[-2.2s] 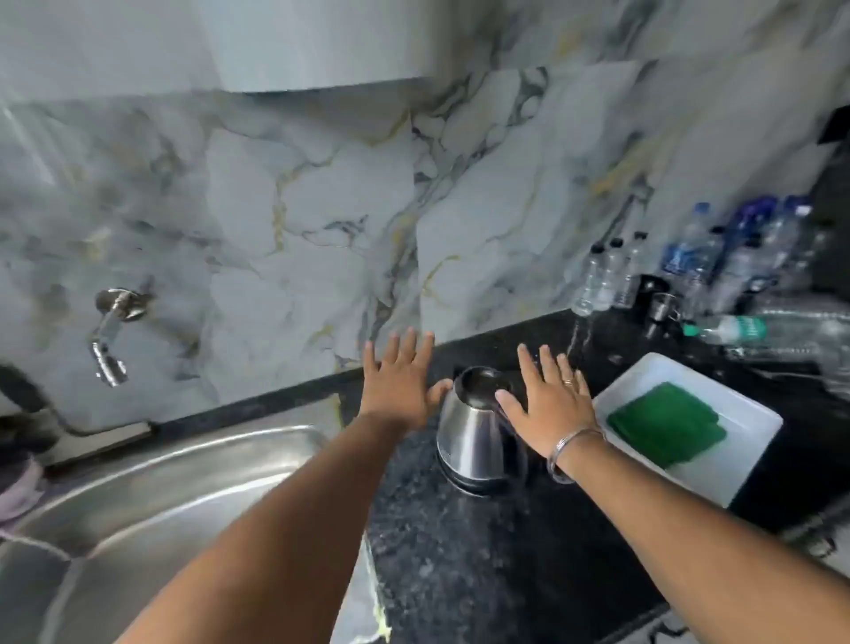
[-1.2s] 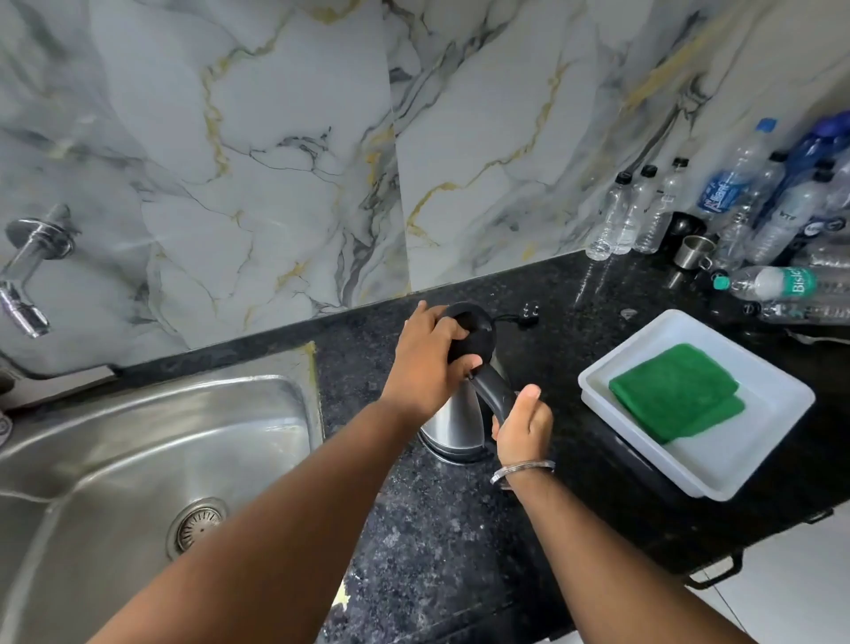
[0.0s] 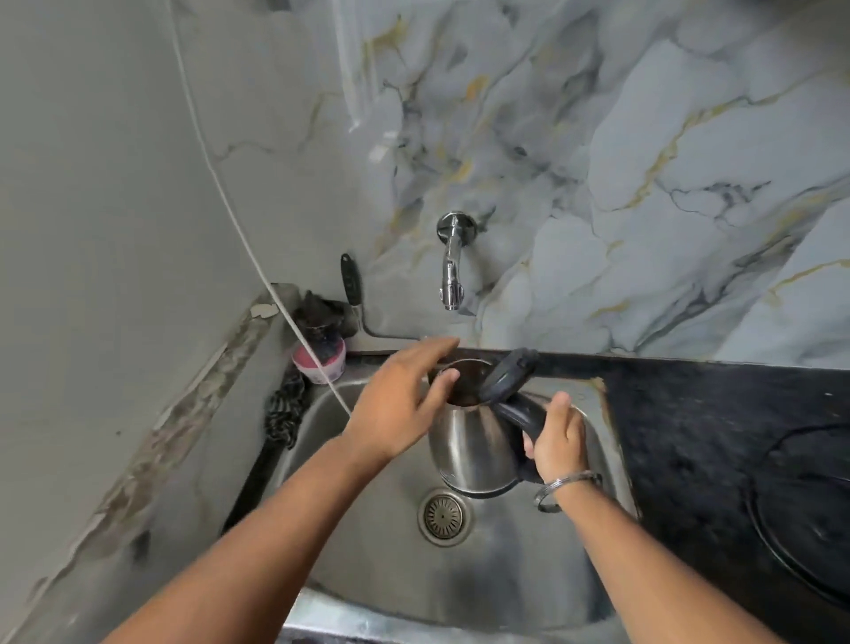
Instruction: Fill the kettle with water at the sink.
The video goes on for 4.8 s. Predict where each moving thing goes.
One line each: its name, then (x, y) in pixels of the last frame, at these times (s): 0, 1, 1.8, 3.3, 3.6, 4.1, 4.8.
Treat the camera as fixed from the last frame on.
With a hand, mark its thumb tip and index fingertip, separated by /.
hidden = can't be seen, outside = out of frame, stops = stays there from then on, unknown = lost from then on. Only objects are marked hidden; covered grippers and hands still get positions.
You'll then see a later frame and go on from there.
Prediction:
stainless steel electric kettle: (475, 432) (472, 384) (471, 386) stops
left hand: (456, 373)/(457, 341) (464, 292)/(446, 305) (466, 285)/(455, 303) (453, 301)/(452, 279) (452, 299)/(452, 280) (497, 246)/(489, 203) (497, 251)/(497, 207)
right hand: (559, 388)/(530, 420) (547, 354)/(522, 408) (543, 362)/(515, 409) (548, 357)/(516, 408) stops

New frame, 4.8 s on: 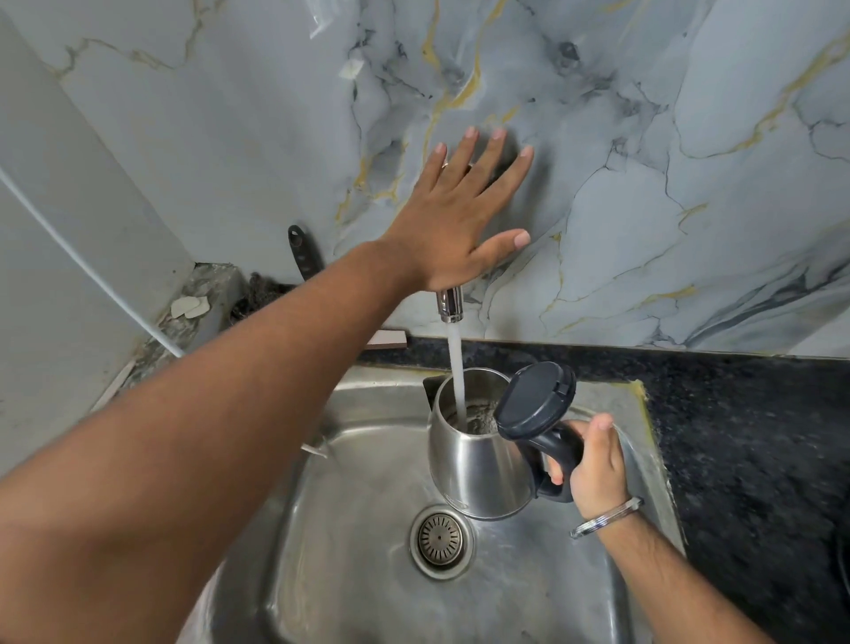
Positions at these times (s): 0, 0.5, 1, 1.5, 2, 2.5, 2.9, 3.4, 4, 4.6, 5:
stainless steel electric kettle: (483, 449) (489, 445) (482, 446) (481, 446) (478, 437) (474, 427) (472, 418) (470, 417) (471, 417) (478, 444) (485, 441)
left hand: (522, 231)/(523, 153) (509, 262)/(537, 187) (509, 259)/(537, 189) (509, 256)/(533, 187) (505, 254)/(531, 185) stops
right hand: (602, 403)/(547, 462) (608, 399)/(547, 451) (598, 402)/(546, 457) (591, 402)/(539, 454) (591, 394)/(537, 447) (591, 380)/(534, 434) (586, 370)/(532, 426) (580, 365)/(531, 426) (593, 353)/(530, 409) (575, 354)/(541, 432) (564, 352)/(541, 428)

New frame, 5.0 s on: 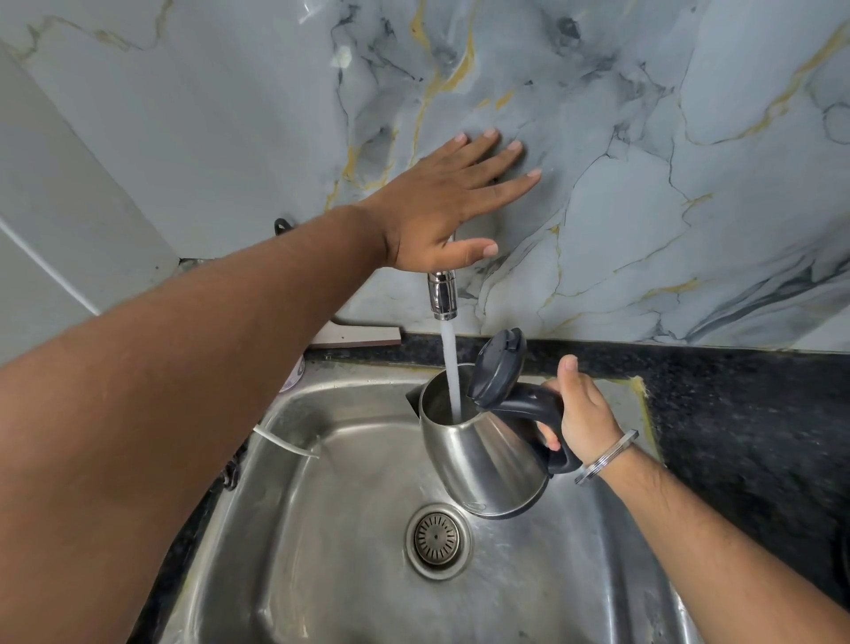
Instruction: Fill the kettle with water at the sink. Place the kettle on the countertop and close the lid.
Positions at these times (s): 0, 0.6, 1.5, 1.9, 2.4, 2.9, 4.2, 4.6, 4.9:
stainless steel electric kettle: (481, 444) (476, 444) (475, 440) (479, 440) (476, 422) (489, 430) outside outside outside
left hand: (498, 242)/(527, 173) (499, 242)/(525, 173) (466, 222)/(447, 149) (445, 284)/(454, 276) (445, 299)/(451, 293) (484, 275)/(430, 297) outside outside outside
right hand: (563, 350)/(539, 429) (562, 353)/(537, 433) (601, 375)/(540, 432) (601, 370)/(535, 426) (584, 345)/(530, 405) (617, 355)/(545, 400) outside outside outside

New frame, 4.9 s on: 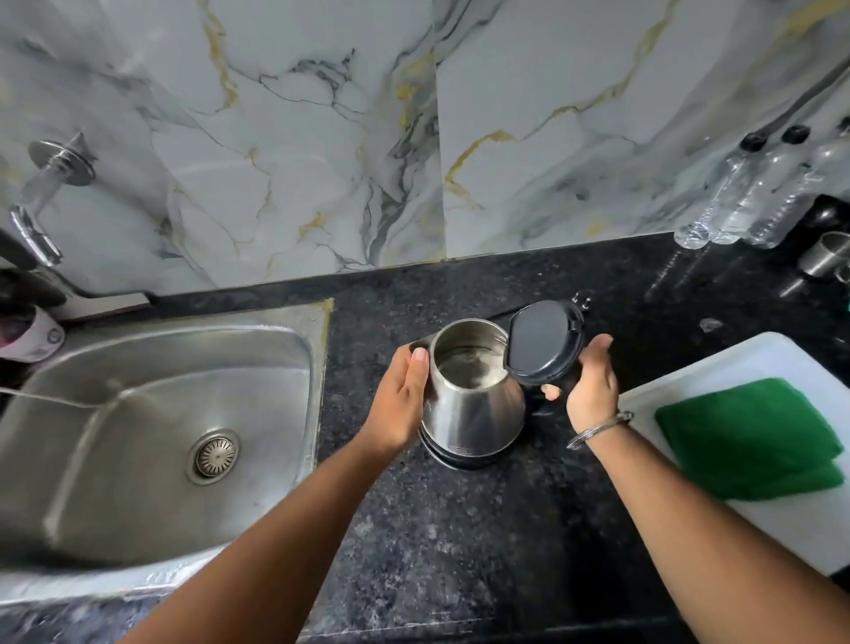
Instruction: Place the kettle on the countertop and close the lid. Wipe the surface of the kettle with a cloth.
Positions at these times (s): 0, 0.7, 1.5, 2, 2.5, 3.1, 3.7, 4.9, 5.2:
stainless steel electric kettle: (473, 396) (450, 399) (445, 410) (447, 409) (471, 407) (540, 424) (534, 415) (515, 382) (507, 376)
green cloth: (749, 440) (749, 440) (749, 440) (749, 440) (749, 440) (739, 436) (729, 395) (545, 418) (593, 411)
left hand: (422, 350)/(440, 354) (409, 355)/(431, 364) (408, 360)/(426, 368) (410, 358)/(425, 369) (427, 376)/(429, 390) (594, 360)/(595, 300) (580, 359)/(592, 299) (538, 292)/(523, 254) (524, 288)/(489, 261)
right hand: (599, 334)/(557, 349) (441, 367)/(441, 328) (423, 359)/(435, 318) (409, 355)/(441, 323) (579, 385)/(602, 337) (743, 403)/(832, 424) (773, 359)/(746, 351) (518, 415)/(560, 398) (601, 388)/(603, 371)

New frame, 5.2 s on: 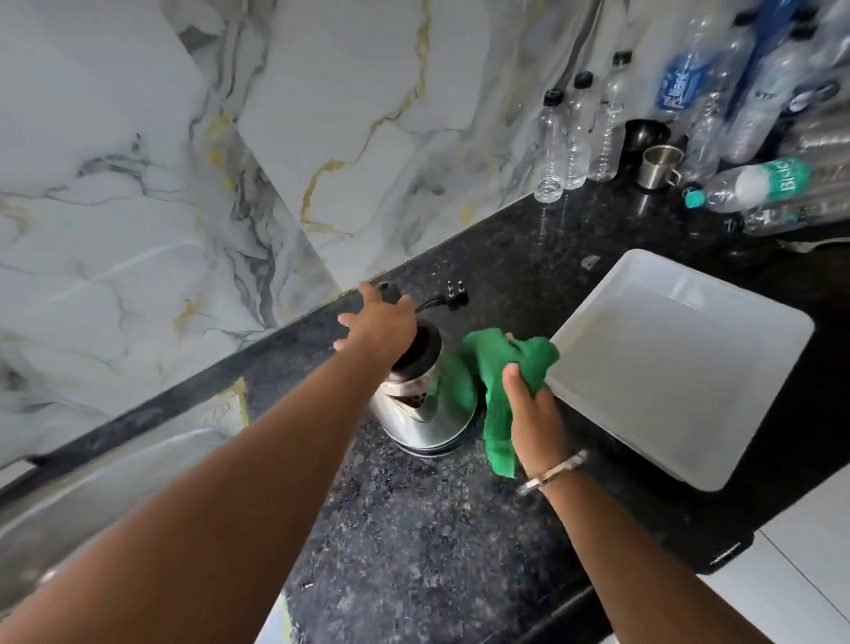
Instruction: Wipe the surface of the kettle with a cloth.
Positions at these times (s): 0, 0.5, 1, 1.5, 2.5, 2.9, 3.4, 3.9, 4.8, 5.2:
stainless steel electric kettle: (422, 385) (400, 379) (415, 382) (423, 380) (413, 379) (409, 380) (389, 375) (411, 387) (423, 373) (421, 374)
green cloth: (505, 385) (438, 353) (479, 400) (474, 359) (477, 386) (454, 379) (426, 384) (496, 457) (436, 289) (435, 329)
left hand: (403, 296)/(366, 283) (418, 287)/(412, 254) (417, 287)/(414, 253) (423, 282)/(404, 250) (407, 319)/(375, 280) (402, 312)/(385, 274) (375, 299)/(377, 282) (413, 323)/(383, 276) (427, 383)/(361, 272) (430, 387)/(362, 273)
right hand: (503, 361)/(502, 343) (423, 363)/(448, 325) (472, 388)/(469, 384) (462, 325)/(454, 342) (486, 350)/(477, 358) (440, 370)/(454, 345) (362, 428)/(387, 368) (514, 411)/(493, 421) (435, 255)/(418, 275) (409, 312)/(412, 339)

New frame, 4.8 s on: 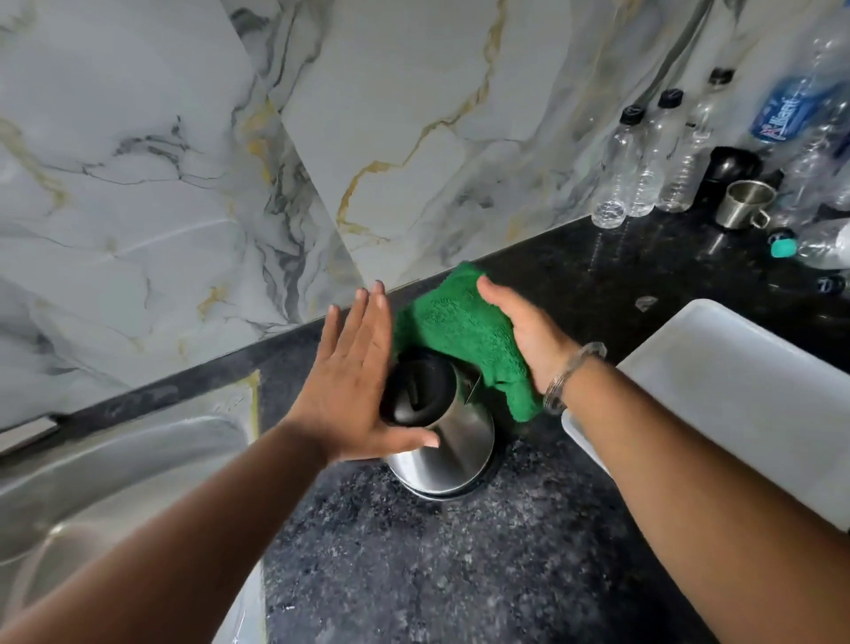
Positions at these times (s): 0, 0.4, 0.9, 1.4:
stainless steel electric kettle: (438, 425) (436, 424) (410, 448) (395, 481)
green cloth: (467, 332) (461, 365) (427, 370) (614, 379)
left hand: (442, 433)/(388, 297) (444, 438)/(388, 297) (441, 437)/(373, 293) (503, 398)/(492, 314)
right hand: (472, 289)/(450, 304) (435, 338)/(435, 366) (417, 415)/(423, 382) (658, 257)/(601, 281)

